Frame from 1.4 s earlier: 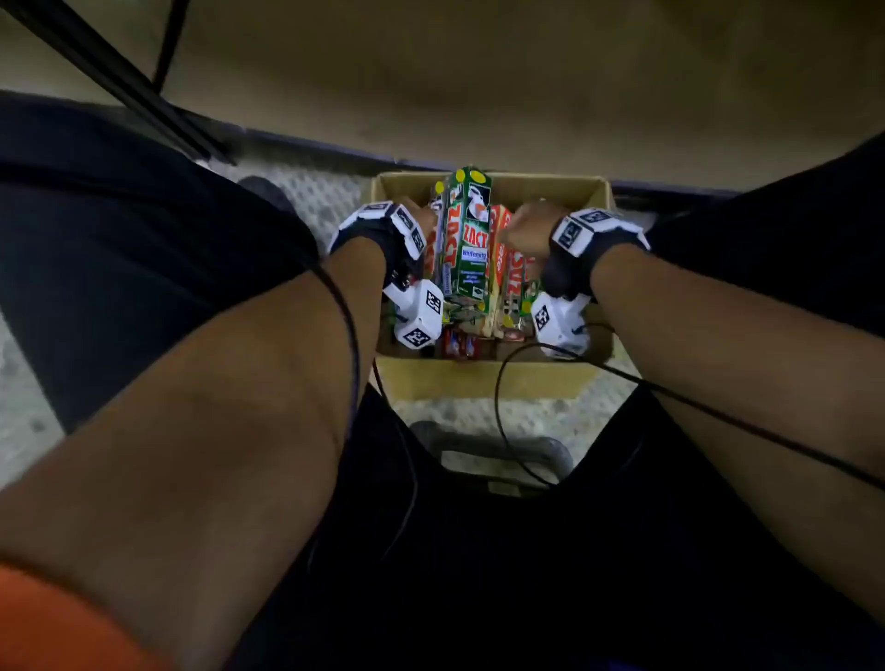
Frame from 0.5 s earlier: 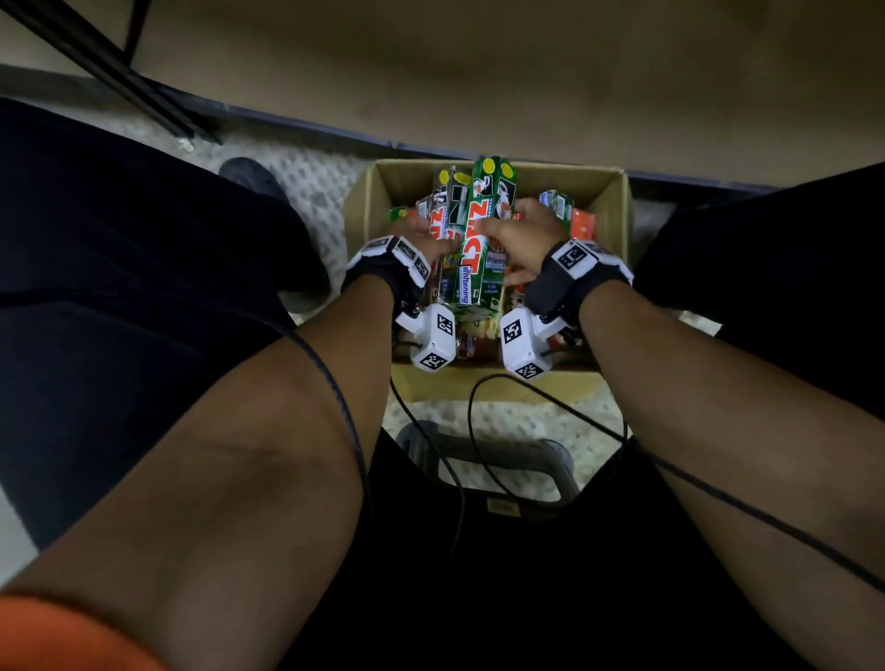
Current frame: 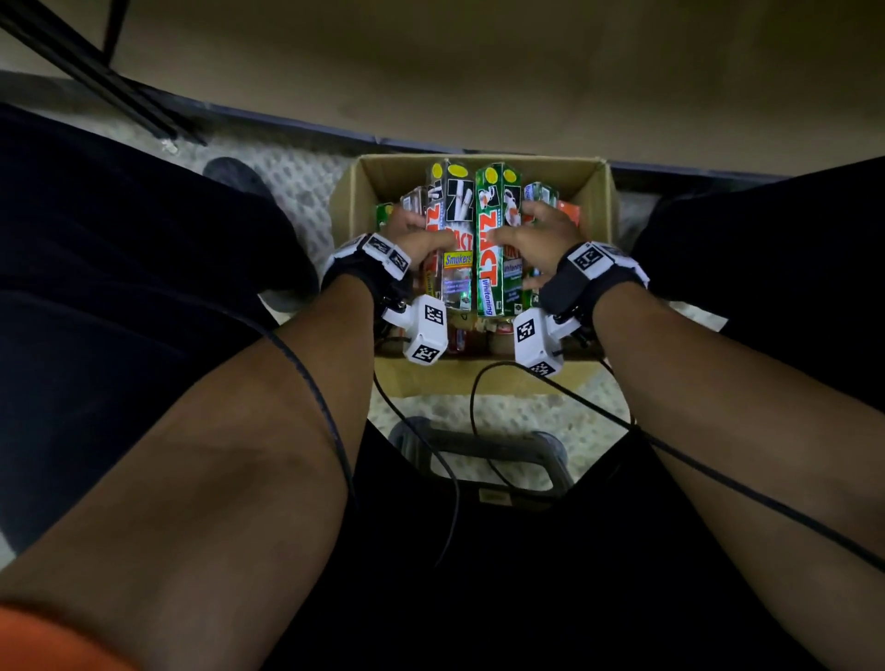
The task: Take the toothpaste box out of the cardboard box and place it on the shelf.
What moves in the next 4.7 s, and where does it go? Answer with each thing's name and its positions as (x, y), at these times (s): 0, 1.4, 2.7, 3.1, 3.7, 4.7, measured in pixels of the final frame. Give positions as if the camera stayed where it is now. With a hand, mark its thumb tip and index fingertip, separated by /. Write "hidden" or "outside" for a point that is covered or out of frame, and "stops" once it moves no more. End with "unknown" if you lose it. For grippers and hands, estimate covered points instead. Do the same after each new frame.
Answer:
silver Zact toothpaste box: (452, 238) (487, 190) hidden hidden hidden hidden
green Zact toothpaste box: (498, 241) (586, 183) hidden hidden hidden hidden
left hand: (467, 243)/(432, 227) (538, 174)/(475, 142) unknown
right hand: (481, 232)/(517, 206) (574, 176)/(619, 117) unknown

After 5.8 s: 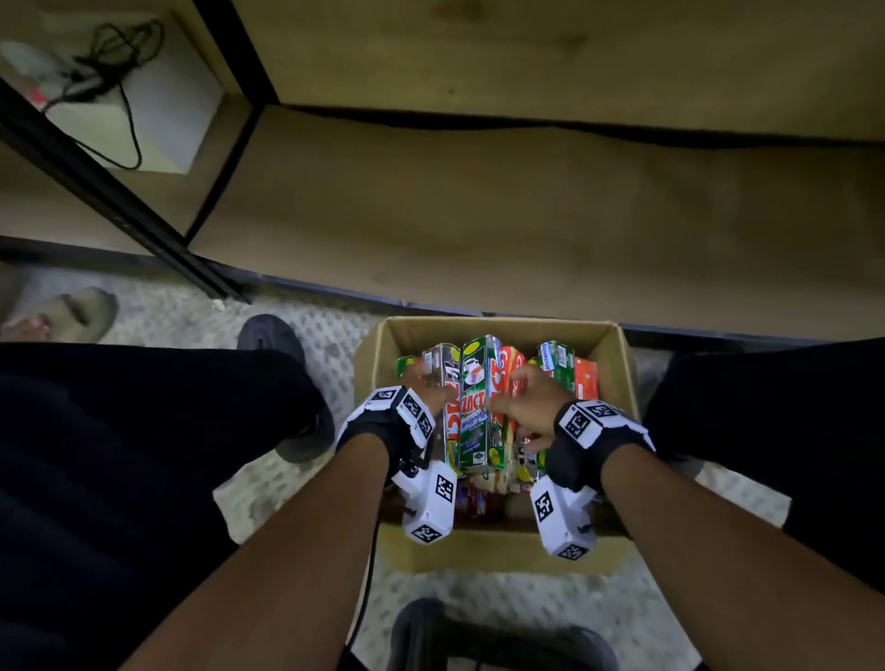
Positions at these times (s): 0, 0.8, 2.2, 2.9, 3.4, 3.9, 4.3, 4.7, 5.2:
silver Zact toothpaste box: (445, 401) (461, 416) (463, 418) (459, 438) (447, 429) (466, 401) (483, 420) (482, 416) (491, 388)
green Zact toothpaste box: (480, 403) (502, 398) (512, 412) (514, 414) (509, 415) (509, 413) (515, 413) (516, 408) (529, 377)
left hand: (454, 391)/(428, 371) (449, 401)/(450, 399) (469, 372)/(458, 362) (468, 423)/(460, 383) (458, 420)/(441, 380) (470, 375)/(444, 349) (482, 396)/(466, 371) (485, 409)/(466, 385) (502, 384)/(472, 356)
right hand: (477, 402)/(506, 378) (513, 410)/(515, 385) (502, 423)/(520, 386) (502, 423)/(524, 388) (499, 427)/(520, 389) (497, 424)/(517, 386) (501, 422)/(519, 389) (503, 416)/(525, 384) (518, 391)/(544, 354)

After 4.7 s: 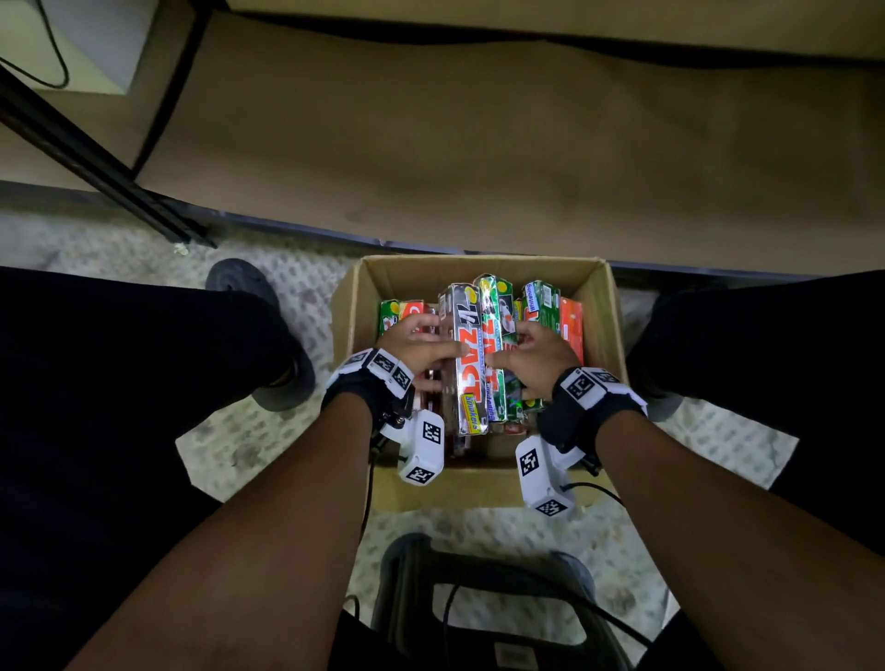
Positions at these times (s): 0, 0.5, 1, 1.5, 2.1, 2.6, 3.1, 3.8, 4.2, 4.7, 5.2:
silver Zact toothpaste box: (465, 358) (473, 328) (501, 254) outside hidden outside outside outside stops
green Zact toothpaste box: (499, 350) (512, 317) (577, 239) outside hidden outside outside outside stops
left hand: (467, 350)/(448, 327) (485, 322)/(453, 295) (524, 249)/(478, 194) unknown
right hand: (486, 358)/(509, 325) (501, 330)/(528, 292) (574, 272)/(603, 214) outside unknown

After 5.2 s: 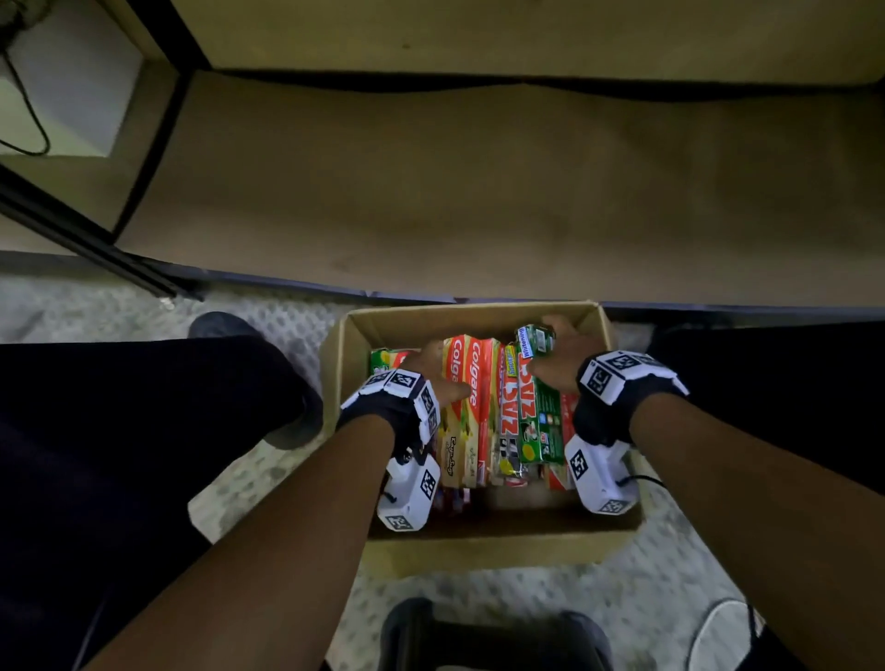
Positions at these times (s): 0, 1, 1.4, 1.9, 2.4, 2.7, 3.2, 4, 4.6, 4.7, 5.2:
red and cream Colgate toothpaste box: (455, 408) (455, 415) (456, 408) (452, 391) (445, 374) (461, 318) hidden outside outside outside outside
green Zact toothpaste box: (539, 396) (534, 406) (530, 398) (532, 380) (587, 355) (743, 300) hidden hidden outside stops
left hand: (475, 389)/(449, 348) (475, 419)/(448, 393) (475, 406)/(446, 383) (474, 392)/(439, 359) (471, 380)/(422, 328) (526, 317)/(428, 235) unknown
right hand: (533, 362)/(544, 317) (524, 410)/(528, 332) (520, 401)/(532, 362) (523, 387)/(538, 336) (567, 375)/(598, 295) (736, 294)/(847, 127) unknown

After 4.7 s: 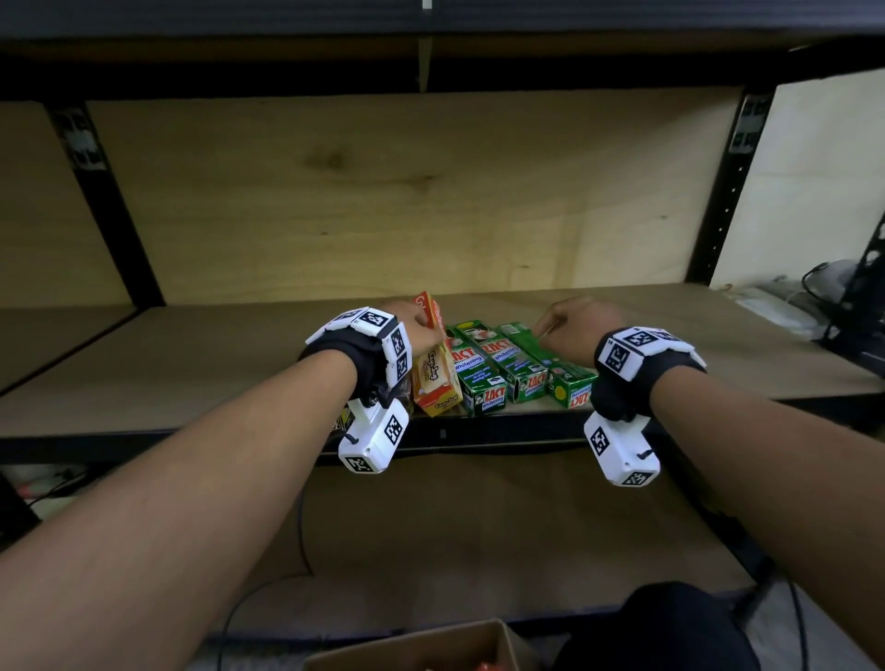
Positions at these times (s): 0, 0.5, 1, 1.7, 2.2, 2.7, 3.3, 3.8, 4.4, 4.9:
red and cream Colgate toothpaste box: (434, 360) (428, 377) stops
left hand: (445, 333)/(433, 336) (437, 436)/(433, 452) (389, 589)/(389, 596) outside outside outside outside outside outside outside
right hand: (546, 331)/(536, 338) (505, 470)/(509, 480) (467, 598)/(467, 606) outside outside/(456, 663) outside outside outside outside outside

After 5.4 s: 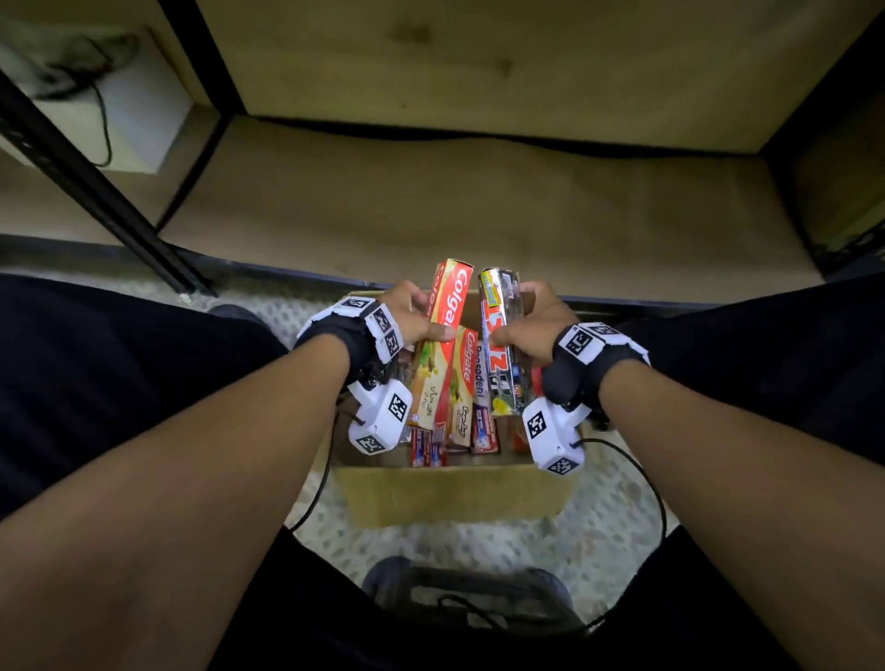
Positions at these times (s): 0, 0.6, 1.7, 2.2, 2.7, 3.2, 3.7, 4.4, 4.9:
red and cream Colgate toothpaste box: (440, 343) (513, 167) outside outside outside outside outside hidden hidden
silver Zact toothpaste box: (502, 342) (615, 178) outside outside outside outside outside hidden hidden
left hand: (457, 335)/(429, 308) (550, 129)/(489, 89) outside unknown
right hand: (491, 339)/(512, 294) (582, 171)/(634, 86) outside outside outside outside (586, 164)/(582, 159) (512, 314)/(522, 324) (512, 358)/(517, 352)

